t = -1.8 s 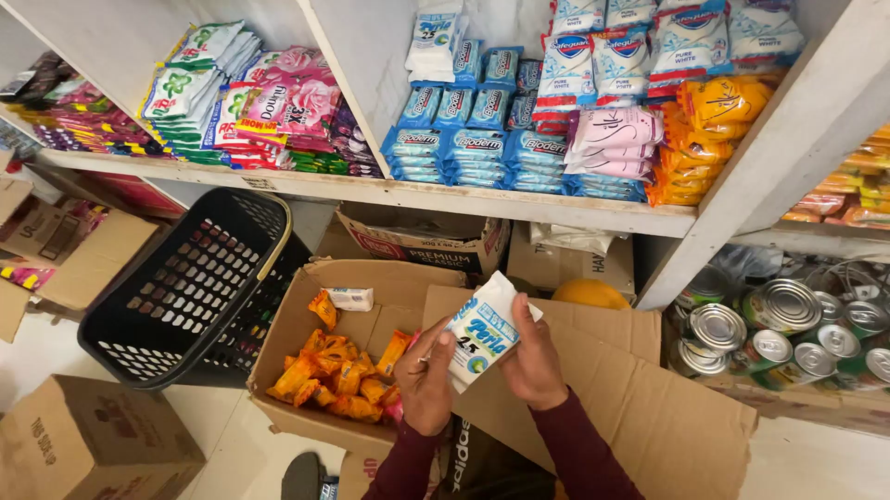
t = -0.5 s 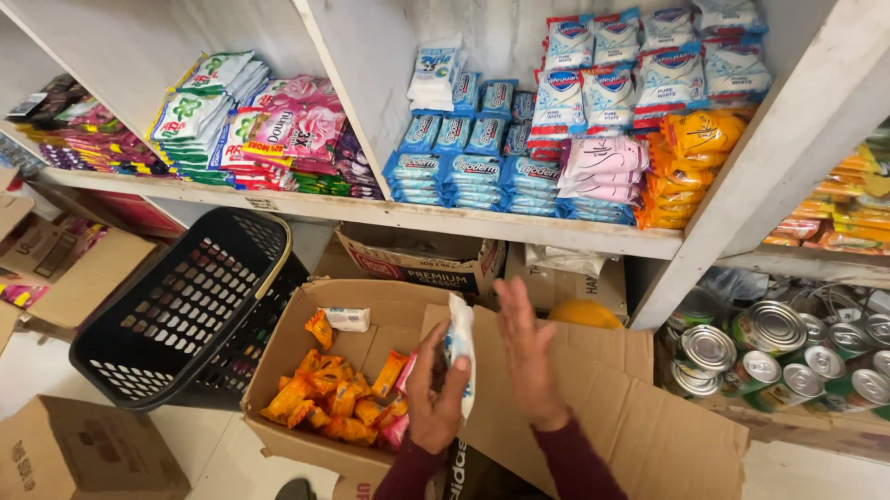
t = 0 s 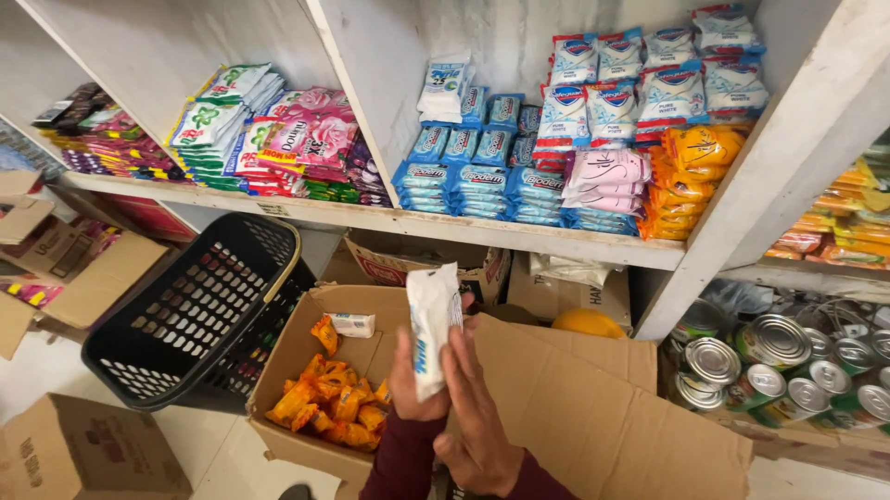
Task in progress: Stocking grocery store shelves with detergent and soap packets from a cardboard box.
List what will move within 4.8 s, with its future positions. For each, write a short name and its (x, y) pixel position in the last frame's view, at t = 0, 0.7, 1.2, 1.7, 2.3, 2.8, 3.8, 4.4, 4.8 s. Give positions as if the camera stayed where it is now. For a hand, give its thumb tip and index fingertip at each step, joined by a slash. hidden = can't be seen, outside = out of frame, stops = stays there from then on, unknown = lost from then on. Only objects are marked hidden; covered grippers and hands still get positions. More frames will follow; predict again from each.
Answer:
white Perla soap packet marked 25: (432, 328) (508, 350) (502, 360) (502, 346) (510, 353) (496, 365) (458, 187) (426, 47) (433, 46)
left hand: (405, 329)/(443, 297) (515, 337)/(498, 266) (507, 322)/(506, 315) (502, 347)/(506, 326) (489, 349)/(494, 340) (483, 330)/(491, 330) (467, 232)/(437, 182) (447, 91)/(420, 66) (447, 84)/(437, 75)
right hand: (445, 431)/(457, 342) (538, 369)/(498, 332) (495, 370)/(486, 358) (533, 355)/(505, 336) (531, 349)/(515, 338) (511, 356)/(501, 336) (489, 172)/(478, 182) (503, 87)/(483, 94) (495, 77)/(481, 86)

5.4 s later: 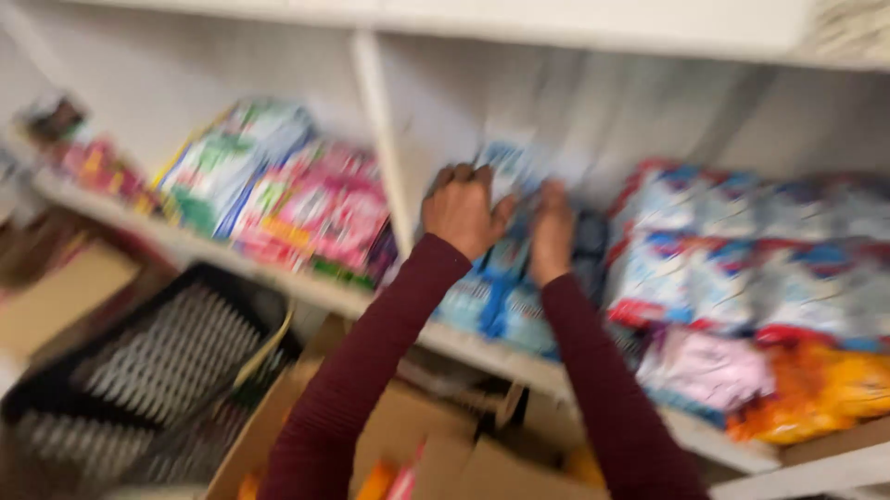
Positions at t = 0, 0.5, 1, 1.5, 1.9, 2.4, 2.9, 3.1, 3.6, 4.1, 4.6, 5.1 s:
white Perla soap packet: (349, 399) (349, 399) (335, 397) (356, 409) (370, 459) outside outside outside outside outside outside outside
left hand: (503, 203)/(478, 187) (330, 430)/(334, 422) (336, 414)/(344, 385) (361, 417)/(349, 392) (357, 491)/(355, 471) outside outside outside outside outside outside outside
right hand: (557, 188)/(539, 196) (456, 434)/(441, 437) (474, 475)/(465, 471) (474, 487)/(468, 483) (482, 484)/(473, 457) outside outside outside outside outside outside outside

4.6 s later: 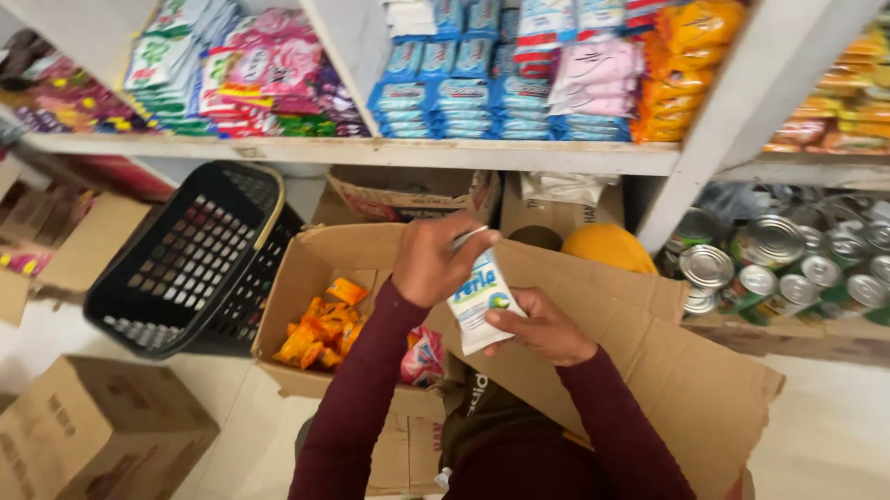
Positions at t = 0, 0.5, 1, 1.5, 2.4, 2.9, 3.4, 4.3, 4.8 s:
white Perla soap packet: (481, 296) (470, 289) (473, 283) (471, 281) (474, 280) (474, 280) (470, 278) (519, 274) (532, 289)
left hand: (492, 232)/(481, 235) (499, 232)/(482, 232) (498, 224)/(481, 212) (463, 250)/(472, 252) (457, 244)/(472, 243) (458, 242)/(472, 242) (456, 245)/(469, 244) (510, 311)/(498, 276) (519, 315)/(495, 272)
right hand: (489, 313)/(471, 312) (475, 330)/(465, 317) (474, 323)/(466, 310) (470, 325)/(461, 309) (473, 325)/(464, 310) (474, 325)/(465, 312) (473, 315)/(465, 289) (571, 269)/(520, 243) (571, 248)/(523, 236)

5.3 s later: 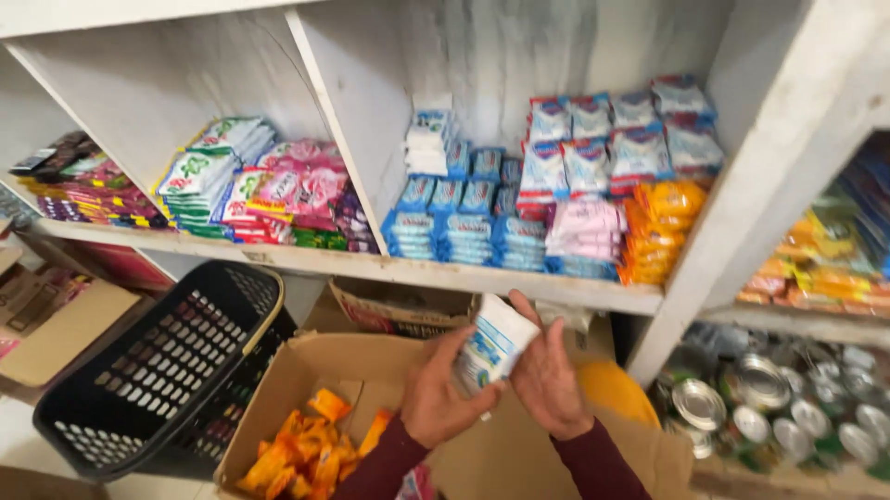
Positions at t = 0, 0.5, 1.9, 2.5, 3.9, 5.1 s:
white Perla soap packet: (494, 344) (441, 110) (433, 83) (467, 76) (491, 257) (453, 223)
left hand: (496, 385)/(470, 326) (454, 135)/(425, 109) (442, 104)/(417, 86) (434, 141)/(432, 134) (476, 234)/(481, 236) (442, 235)/(444, 223)
right hand: (560, 321)/(507, 297) (465, 330)/(446, 335) (445, 86)/(455, 80) (476, 62)/(489, 52) (508, 237)/(503, 229) (462, 189)/(462, 193)

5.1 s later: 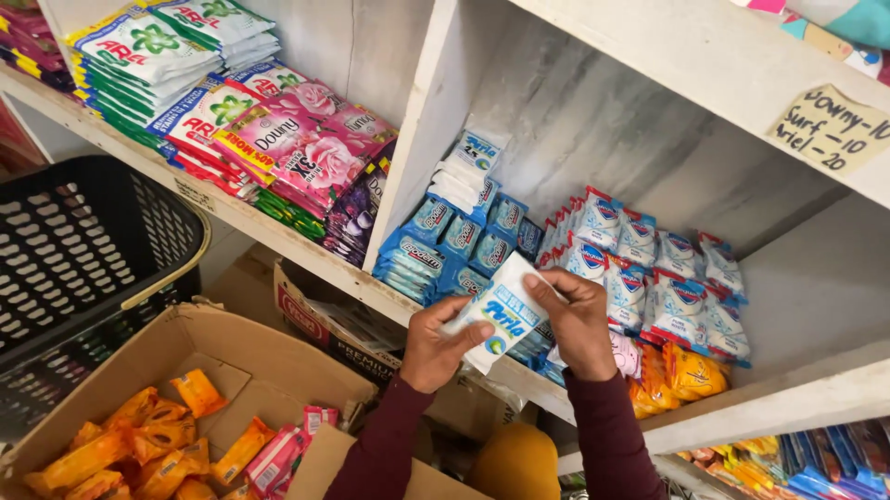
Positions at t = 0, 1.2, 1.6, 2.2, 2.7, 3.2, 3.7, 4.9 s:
white Perla soap packet: (502, 312) (487, 350) (520, 400) (509, 383) (500, 380) (501, 373) (526, 395) (520, 128)
left hand: (490, 327)/(488, 304) (432, 305)/(432, 302) (538, 475)/(539, 458) (449, 390)/(453, 382) (457, 378)/(456, 354) (451, 357)/(435, 325) (507, 423)/(504, 343) (510, 155)/(487, 115)
right hand: (529, 282)/(523, 282) (541, 318)/(537, 322) (553, 345)/(481, 329) (533, 391)/(497, 329) (500, 385)/(486, 366) (515, 374)/(494, 363) (545, 354)/(509, 367) (564, 161)/(530, 153)

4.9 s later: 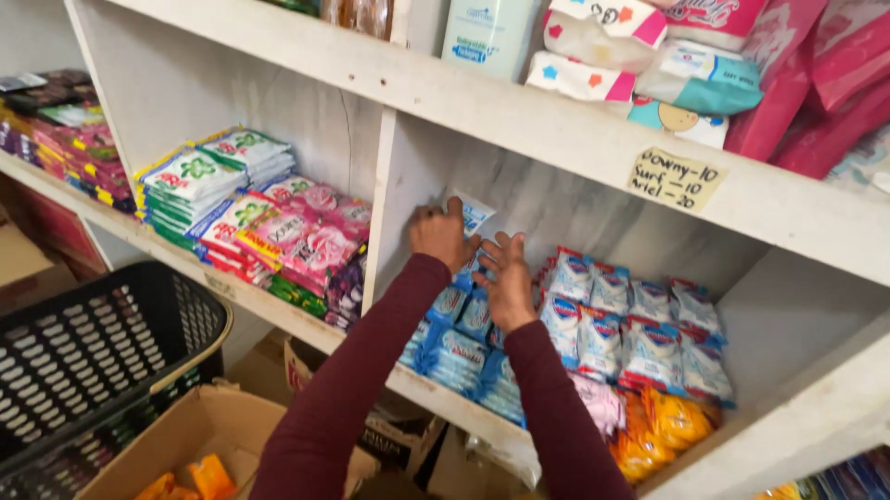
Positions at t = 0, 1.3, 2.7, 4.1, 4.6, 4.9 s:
pink Safeguard soap packet: hidden hidden outside (265, 491) outside outside
pink Safeguard soap packet: hidden hidden hidden hidden outside (353, 489)
left hand: (476, 237)/(452, 208) (450, 263)/(433, 256) outside outside/(272, 490) outside/(281, 485) outside/(249, 499)
right hand: (522, 237)/(498, 234) (500, 273)/(485, 262) outside outside outside/(364, 486) outside

